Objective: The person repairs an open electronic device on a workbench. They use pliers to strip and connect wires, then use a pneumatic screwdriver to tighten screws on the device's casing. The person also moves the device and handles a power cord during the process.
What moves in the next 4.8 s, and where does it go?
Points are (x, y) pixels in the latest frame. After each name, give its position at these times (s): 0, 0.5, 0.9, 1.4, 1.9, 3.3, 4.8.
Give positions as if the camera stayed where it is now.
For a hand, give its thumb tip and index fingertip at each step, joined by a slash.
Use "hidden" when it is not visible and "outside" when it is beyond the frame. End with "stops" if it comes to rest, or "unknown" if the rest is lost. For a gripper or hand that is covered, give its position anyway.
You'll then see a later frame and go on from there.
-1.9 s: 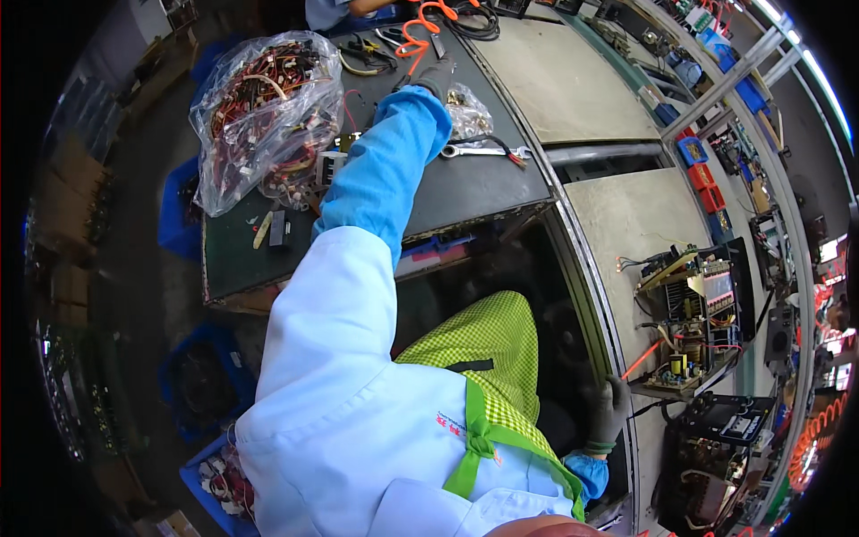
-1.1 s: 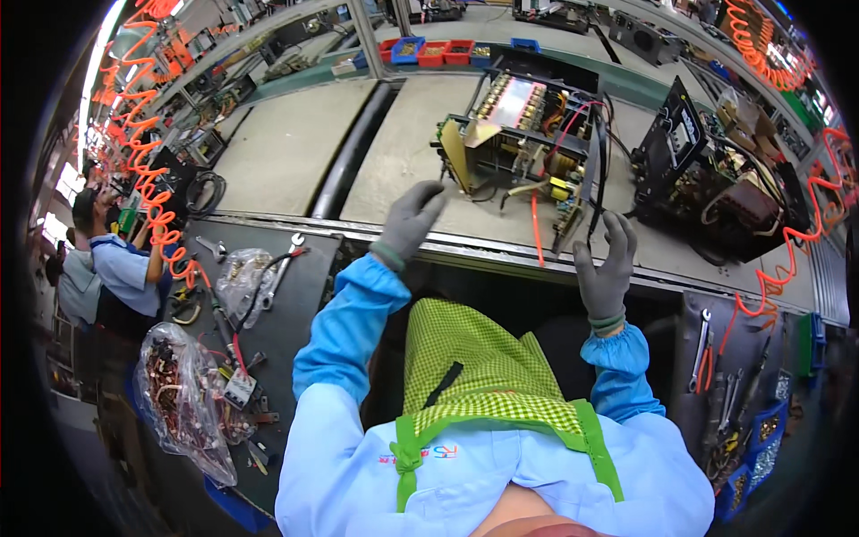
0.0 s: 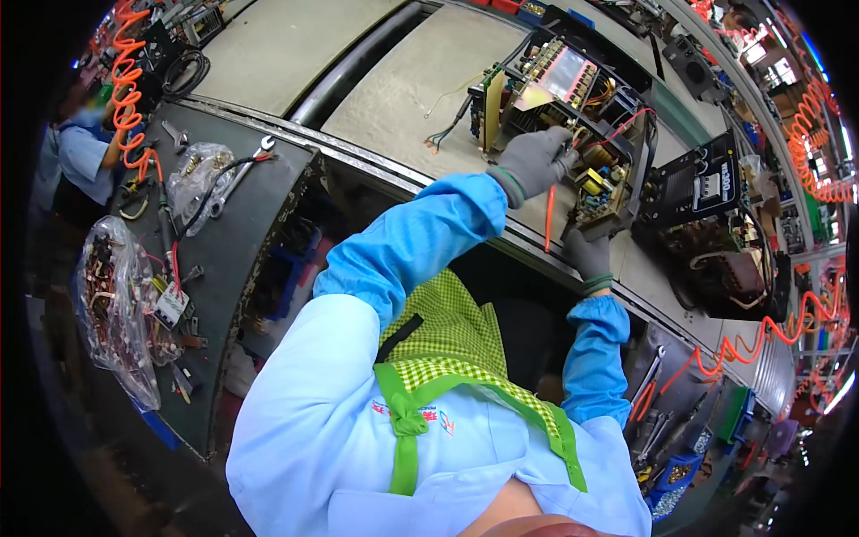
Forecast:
open electronic device chassis: (570, 121) (564, 125) (566, 122) (568, 113) (582, 138) (571, 125) (566, 135)
angled pneumatic screwdriver: (682, 430) (682, 430) (682, 430) (689, 431) (729, 470) (551, 226) (553, 212)
left hand: (574, 155)/(565, 139) (548, 193)/(550, 175) (501, 130)/(506, 112) (506, 150)/(504, 127) (590, 325)/(616, 292) (553, 157)/(545, 119) (555, 139)/(550, 129)
right hand: (574, 235)/(577, 230) (637, 372)/(651, 359) (681, 448)/(685, 451) (665, 438)/(677, 432) (724, 472)/(726, 452) (542, 222)/(530, 213) (549, 198)/(539, 193)

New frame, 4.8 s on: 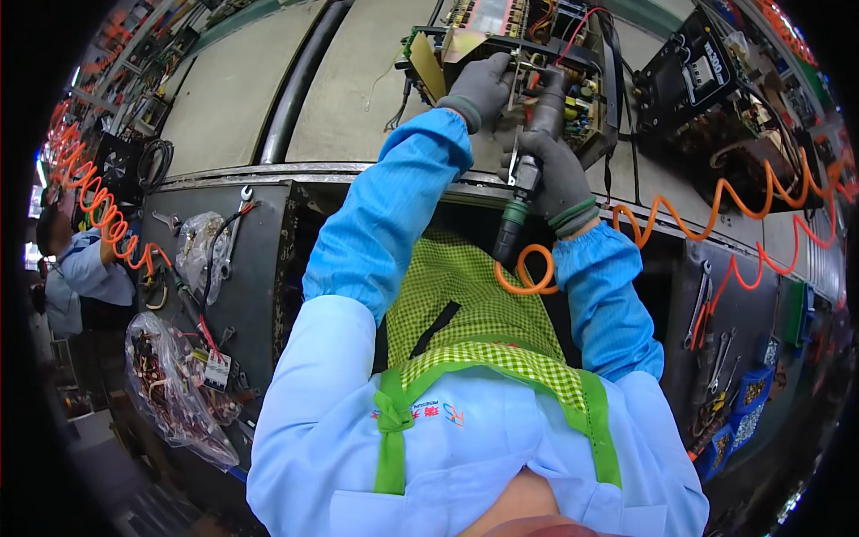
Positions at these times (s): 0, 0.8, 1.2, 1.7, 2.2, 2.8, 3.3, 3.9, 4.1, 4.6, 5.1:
angled pneumatic screwdriver: (536, 150) (544, 194) (555, 214) (536, 229) (527, 235) (518, 237) (521, 234) stops
flat copper strip: hidden (478, 194) (463, 173) (443, 145) stops
left hand: (514, 72)/(504, 65) (506, 142)/(504, 128) (472, 152)/(475, 144) (483, 168)/(479, 160) (472, 173)/(467, 172) (455, 177)/(456, 170) (473, 176)/(458, 170) (475, 176)/(465, 160) (479, 180)/(461, 166) (474, 177)/(469, 169) (455, 174)/(454, 160)
right hand: (525, 137)/(514, 136) (531, 199)/(532, 188) (569, 228)/(538, 204) (543, 247)/(519, 230) (534, 254)/(511, 239) (517, 267)/(505, 245) (522, 262)/(510, 243) (523, 262)/(511, 244) (523, 260)/(509, 245) (524, 260)/(510, 245) (530, 255)/(515, 242)

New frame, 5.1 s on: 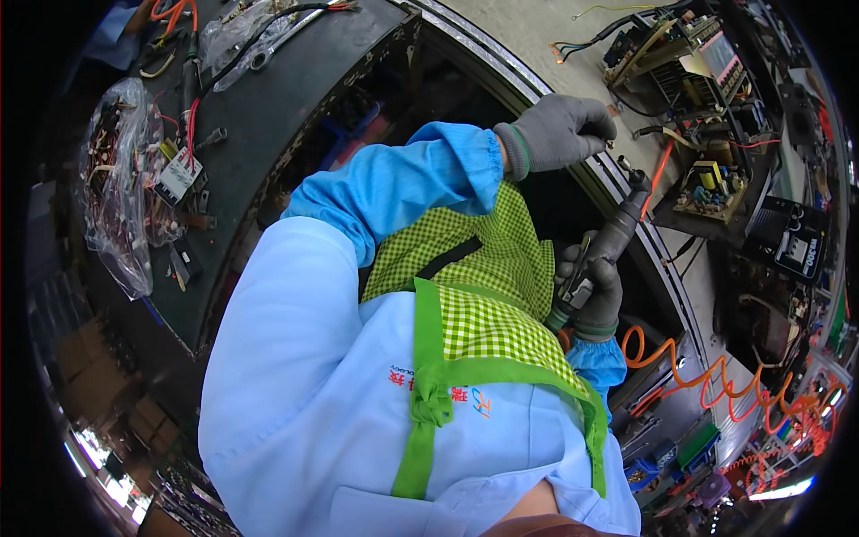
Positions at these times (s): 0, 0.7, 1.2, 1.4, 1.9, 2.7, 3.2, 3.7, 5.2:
angled pneumatic screwdriver: (608, 242) (618, 239) (624, 198) (632, 193) (657, 204) (652, 177) (637, 150) (635, 135) (633, 151)
left hand: (602, 148)/(607, 135) (231, 6)/outside (646, 134)/(655, 116) (670, 126)/(670, 109) (659, 131)/(646, 91) (666, 166)/(667, 179) (670, 131)/(671, 152) (668, 137)/(662, 147) (661, 163)/(657, 153)
right hand: (601, 264)/(587, 239) (615, 254)/(597, 226) (629, 185)/(618, 175) (623, 184)/(616, 178) (627, 215)/(649, 207) (578, 274)/(581, 261) (678, 156)/(675, 142) (684, 131)/(687, 128) (689, 134)/(702, 126)

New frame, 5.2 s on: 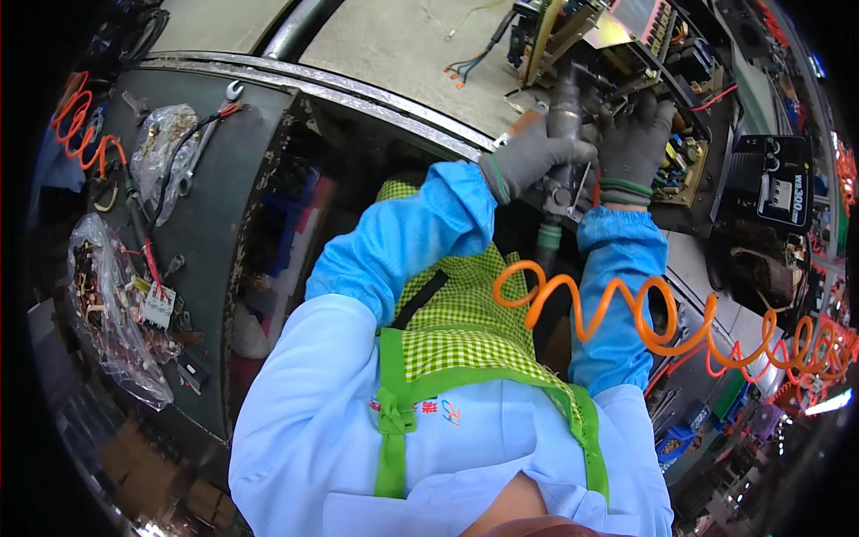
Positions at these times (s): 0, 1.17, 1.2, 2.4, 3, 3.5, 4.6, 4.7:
angled pneumatic screwdriver: (564, 150) (431, 231) (409, 233) (582, 406) (666, 425) (672, 431) stops
flat copper strip: (517, 128) (517, 128) (517, 128) (517, 128) hidden hidden (362, 211) (365, 201)
left hand: (596, 156)/(593, 141) (464, 203)/(479, 187) (443, 205)/(461, 184) (594, 380)/(620, 332) (531, 125)/(527, 112) (517, 126)/(513, 113) (382, 225)/(376, 219) (379, 207)/(397, 205)
right hand: (625, 105)/(639, 88) (563, 107)/(547, 112) (552, 103)/(535, 108) (564, 381)/(630, 332) (661, 422)/(672, 413) (671, 416)/(681, 402) (586, 191)/(590, 165) (504, 217)/(510, 192)

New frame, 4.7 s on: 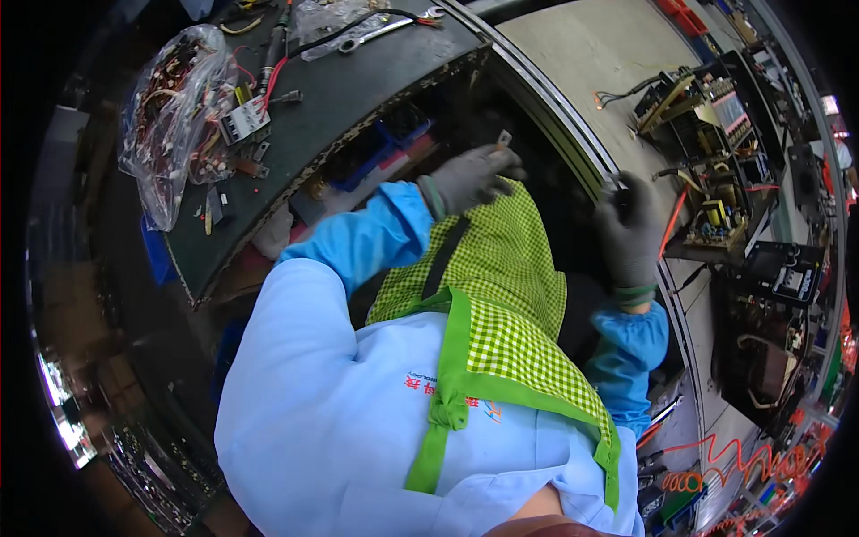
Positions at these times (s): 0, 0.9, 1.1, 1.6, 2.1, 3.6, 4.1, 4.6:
open electronic device chassis: (711, 150) (718, 152) (707, 143) (690, 98) (678, 59) outside outside outside
black power cord: hidden (753, 278) (753, 278) (753, 278) (753, 278) (753, 278) (657, 157) (748, 133)
left hand: (509, 154)/(517, 164) (371, 111)/(349, 76) (538, 116)/(543, 77) (556, 92)/(547, 58) (611, 6)/outside outside outside (676, 144)/(681, 134)
right hand: (610, 196)/(621, 179) (700, 254)/(734, 263) (685, 229)/(704, 225) (631, 135)/(681, 157) (684, 221)/(695, 209) (647, 225)/(676, 205) (682, 242)/(698, 235) (758, 182)/(772, 190)

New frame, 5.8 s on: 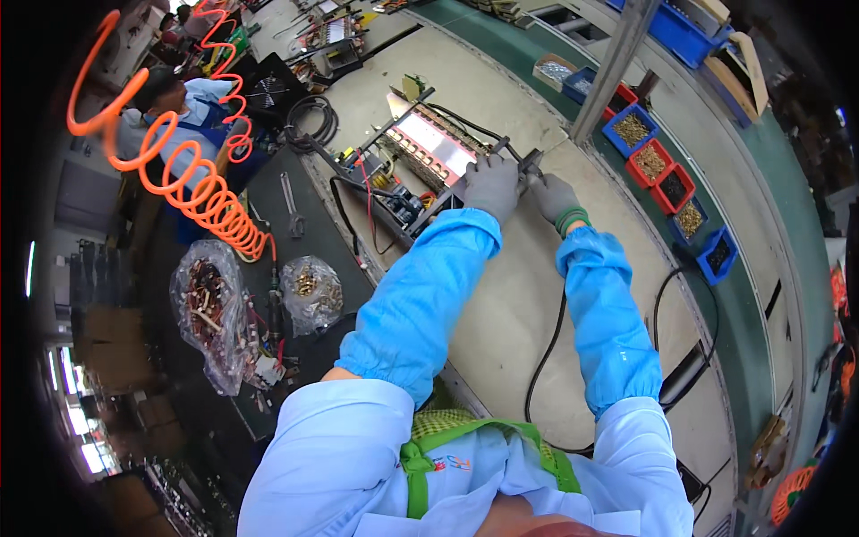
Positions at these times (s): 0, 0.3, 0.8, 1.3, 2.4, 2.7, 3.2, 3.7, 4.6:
black power cord: (548, 349) (563, 307) (570, 274) (567, 283) (560, 320) (560, 322) (562, 316) (567, 290) (550, 316)
left hand: (517, 185)/(504, 166) (514, 192)/(503, 171) (523, 179)/(516, 170) (522, 189)/(516, 169) (524, 195)/(516, 168) (536, 200)/(517, 169) (535, 186)/(517, 164) (540, 191)/(518, 168) (538, 206)/(516, 180)
right hand: (528, 178)/(539, 187) (526, 181)/(528, 198) (530, 184)/(538, 188) (566, 174)/(567, 170) (532, 186)/(544, 174) (540, 181)/(542, 186) (548, 187)/(546, 200) (552, 183)/(549, 206) (545, 213)/(543, 229)

